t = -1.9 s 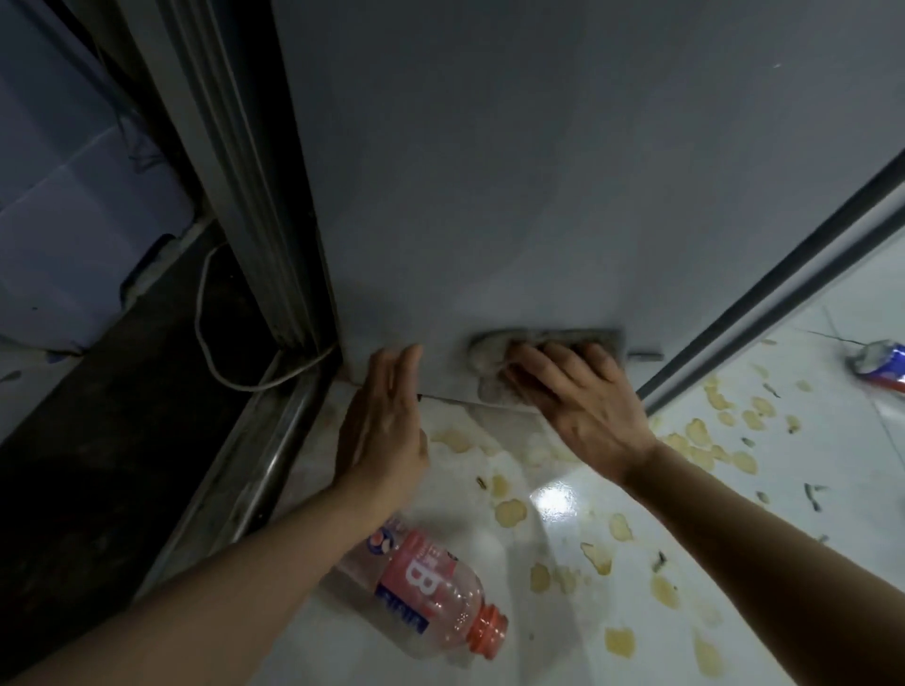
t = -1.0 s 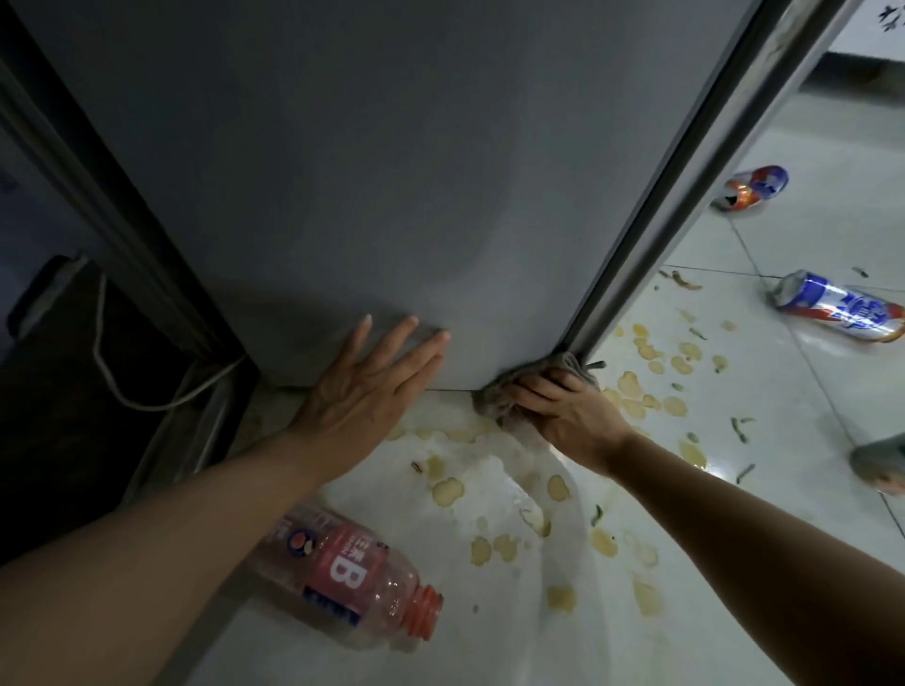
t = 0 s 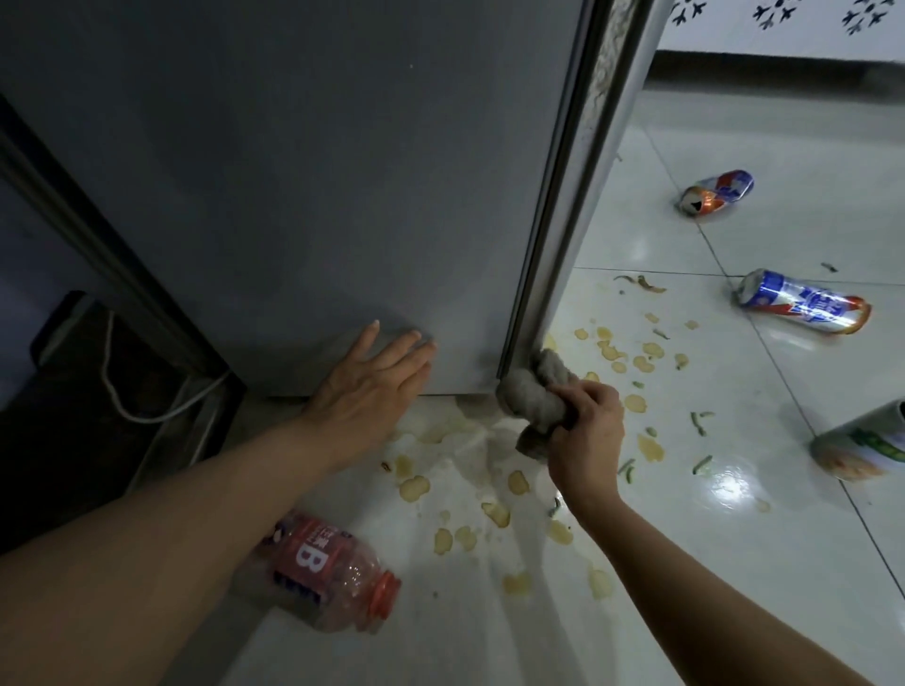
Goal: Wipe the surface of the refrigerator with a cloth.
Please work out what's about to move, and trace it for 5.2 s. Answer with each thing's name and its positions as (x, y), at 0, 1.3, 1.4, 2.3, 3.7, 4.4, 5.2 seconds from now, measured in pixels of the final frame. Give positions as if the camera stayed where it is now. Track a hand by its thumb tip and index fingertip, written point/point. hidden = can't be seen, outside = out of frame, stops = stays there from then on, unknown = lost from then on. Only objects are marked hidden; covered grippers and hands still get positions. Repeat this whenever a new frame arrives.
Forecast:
grey cleaning cloth: (537, 400) (483, 390) (479, 389) (466, 396) (378, 400) (336, 395) (294, 392)
left hand: (384, 387)/(419, 363) (266, 396)/(315, 365) (268, 396)/(312, 371) (250, 410)/(294, 370) (210, 380)/(182, 306) (198, 378)/(179, 312) (183, 382)/(186, 313)

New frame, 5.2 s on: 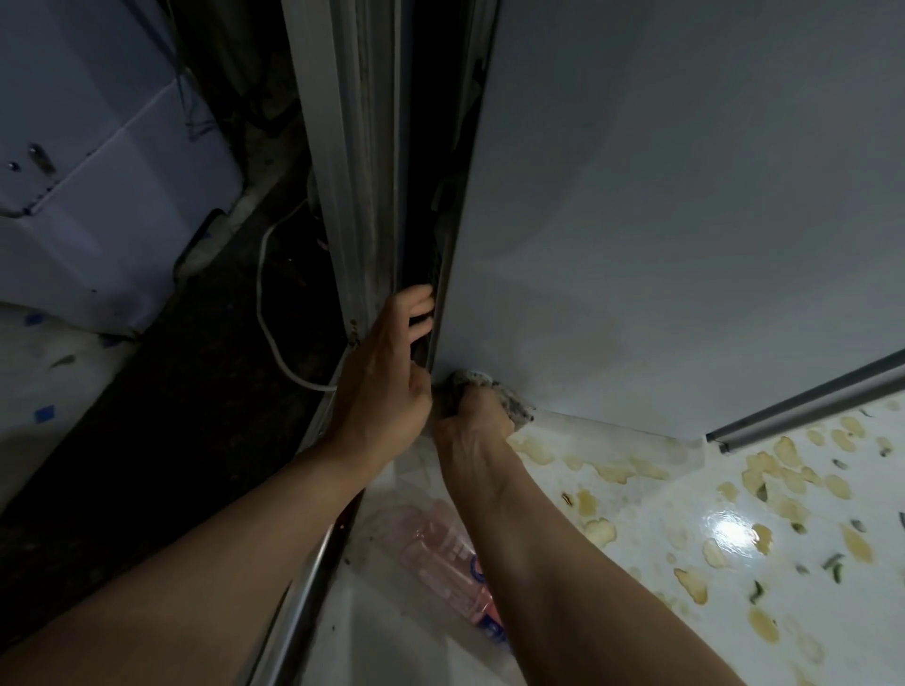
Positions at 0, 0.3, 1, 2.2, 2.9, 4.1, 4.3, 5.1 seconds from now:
grey cleaning cloth: (481, 392) (442, 374) (700, 479) (816, 415) outside hidden hidden hidden
left hand: (405, 368)/(430, 288) (390, 364)/(425, 287) (579, 439)/(630, 372) (820, 415)/(858, 368) outside unknown
right hand: (449, 394)/(466, 382) (420, 370)/(418, 360) (699, 483)/(702, 473) (794, 432)/(832, 411) outside unknown

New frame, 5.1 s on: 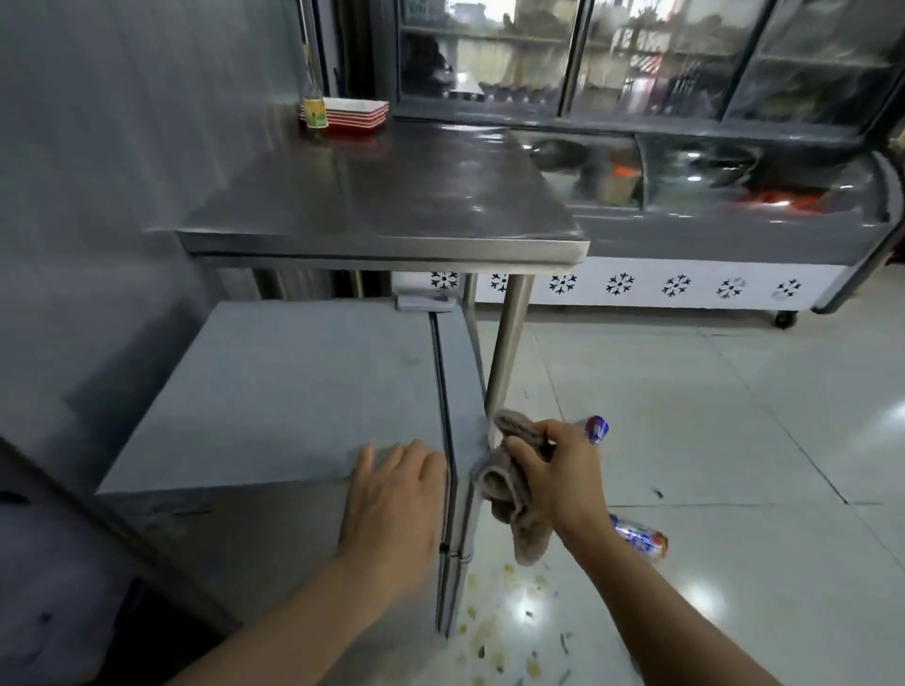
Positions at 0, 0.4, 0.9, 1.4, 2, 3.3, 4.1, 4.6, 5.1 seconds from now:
grey cleaning cloth: (512, 481) (515, 424) (451, 389) (447, 320) (459, 318) (547, 337) (475, 323) (450, 355) (463, 352)
left hand: (414, 506)/(441, 470) (419, 498)/(433, 441) (432, 443)/(420, 387) (456, 393)/(419, 366) (458, 400)/(419, 369) (561, 414)/(506, 377) (492, 431)/(475, 398) (486, 424)/(474, 400) (484, 423)/(475, 401)
right hand: (512, 435)/(520, 443) (515, 431)/(508, 392) (448, 433)/(438, 379) (452, 343)/(437, 309) (465, 317)/(458, 310) (553, 330)/(530, 325) (485, 321)/(472, 302) (449, 367)/(451, 331) (452, 366)/(466, 333)

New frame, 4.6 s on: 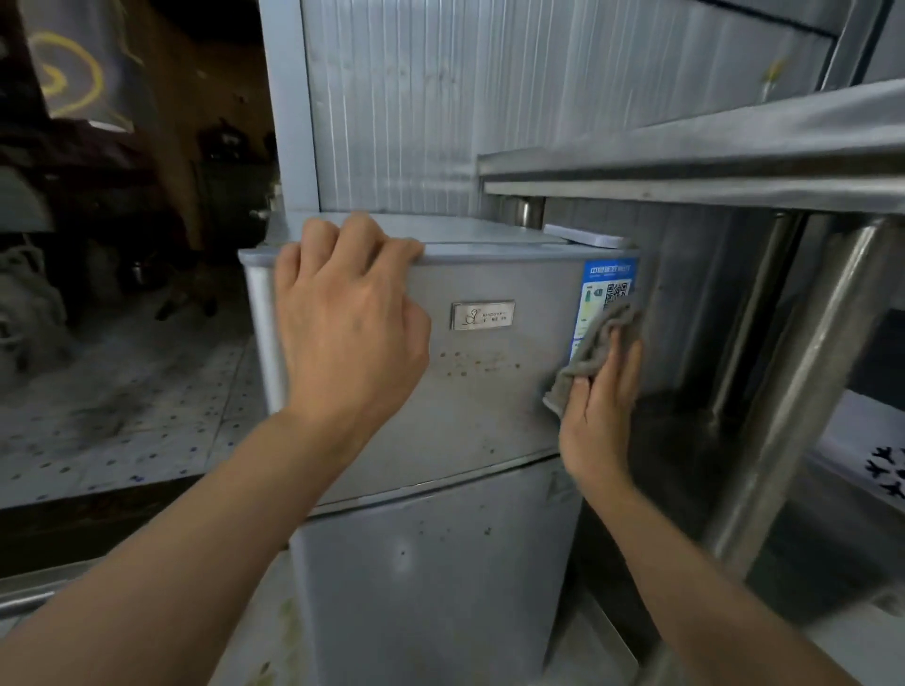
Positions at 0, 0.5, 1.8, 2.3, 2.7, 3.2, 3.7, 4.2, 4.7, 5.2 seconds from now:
grey cleaning cloth: (591, 356) (591, 340) (462, 325) (380, 304) (342, 313) (360, 495) (414, 475) (527, 408) (495, 446) (487, 489)
left hand: (388, 296)/(400, 248) (395, 301)/(401, 251) (266, 298)/(281, 237) (207, 314)/(216, 221) (151, 378)/(152, 284) (216, 457)/(220, 385) (293, 440)/(282, 414) (293, 440)/(288, 431) (292, 437)/(287, 430) (291, 439)/(283, 442)
right hand: (577, 372)/(615, 319) (563, 353)/(600, 297) (378, 345)/(404, 259) (293, 330)/(293, 230) (253, 361)/(245, 293) (293, 546)/(255, 487) (347, 506)/(345, 437) (460, 401)/(514, 341) (423, 444)/(470, 381) (437, 465)/(508, 441)

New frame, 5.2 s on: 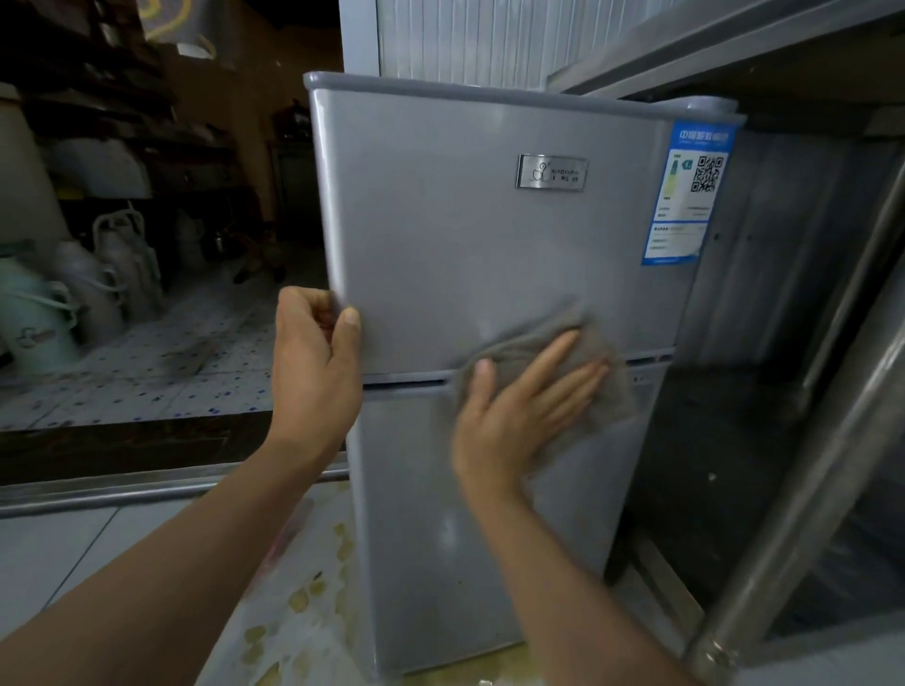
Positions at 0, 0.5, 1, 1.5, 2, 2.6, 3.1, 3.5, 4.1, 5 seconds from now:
grey cleaning cloth: (544, 385) (556, 389) (498, 392) (473, 414) (411, 410) (458, 437) (495, 462) (538, 486) (617, 440) (595, 513)
left hand: (347, 302)/(339, 304) (352, 379)/(347, 367) (314, 398)/(344, 364) (270, 408)/(284, 378) (274, 412)/(288, 387) (324, 431)/(340, 412) (388, 425)/(348, 418) (387, 427)/(349, 421) stops
right hand: (492, 353)/(570, 340) (517, 361)/(582, 340) (438, 371)/(495, 329) (419, 415)/(443, 370) (351, 431)/(329, 378) (404, 469)/(389, 403) (431, 477)/(452, 418) (481, 490)/(518, 446) (588, 410)/(646, 394) (596, 471)/(642, 485)

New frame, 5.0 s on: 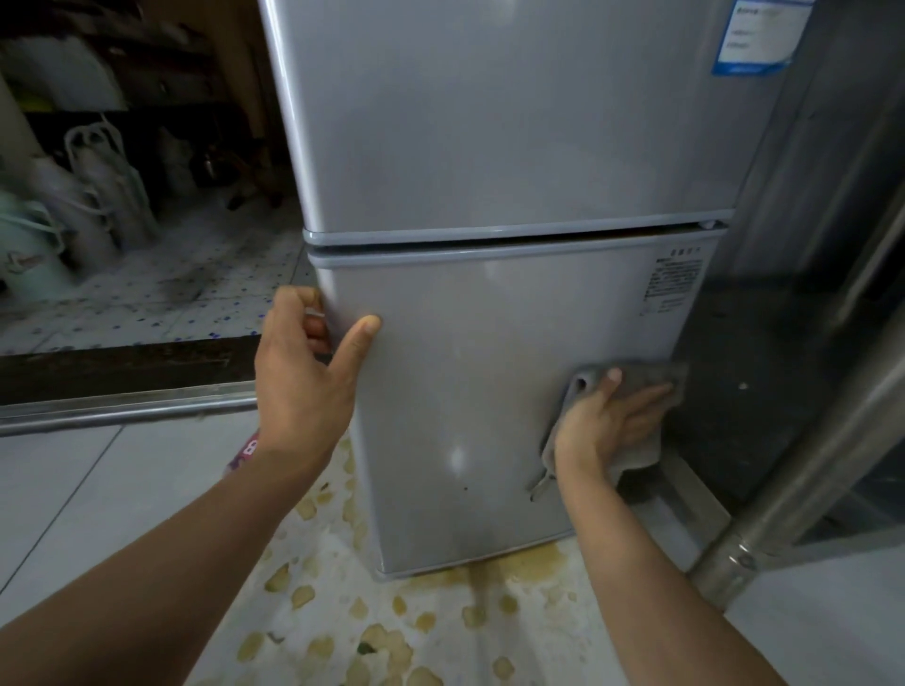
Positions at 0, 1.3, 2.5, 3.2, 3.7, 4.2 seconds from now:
grey cleaning cloth: (617, 417) (449, 386) (422, 533) (470, 499) (506, 509) (522, 506)
left hand: (373, 308)/(335, 308) (325, 410)/(350, 408) (329, 477)/(344, 463) (378, 423)/(352, 433) stops
right hand: (620, 372)/(672, 386) (389, 419)/(376, 367) (408, 588)/(362, 573) (465, 520)/(404, 515) (510, 527)/(455, 527) (523, 532)/(476, 523)

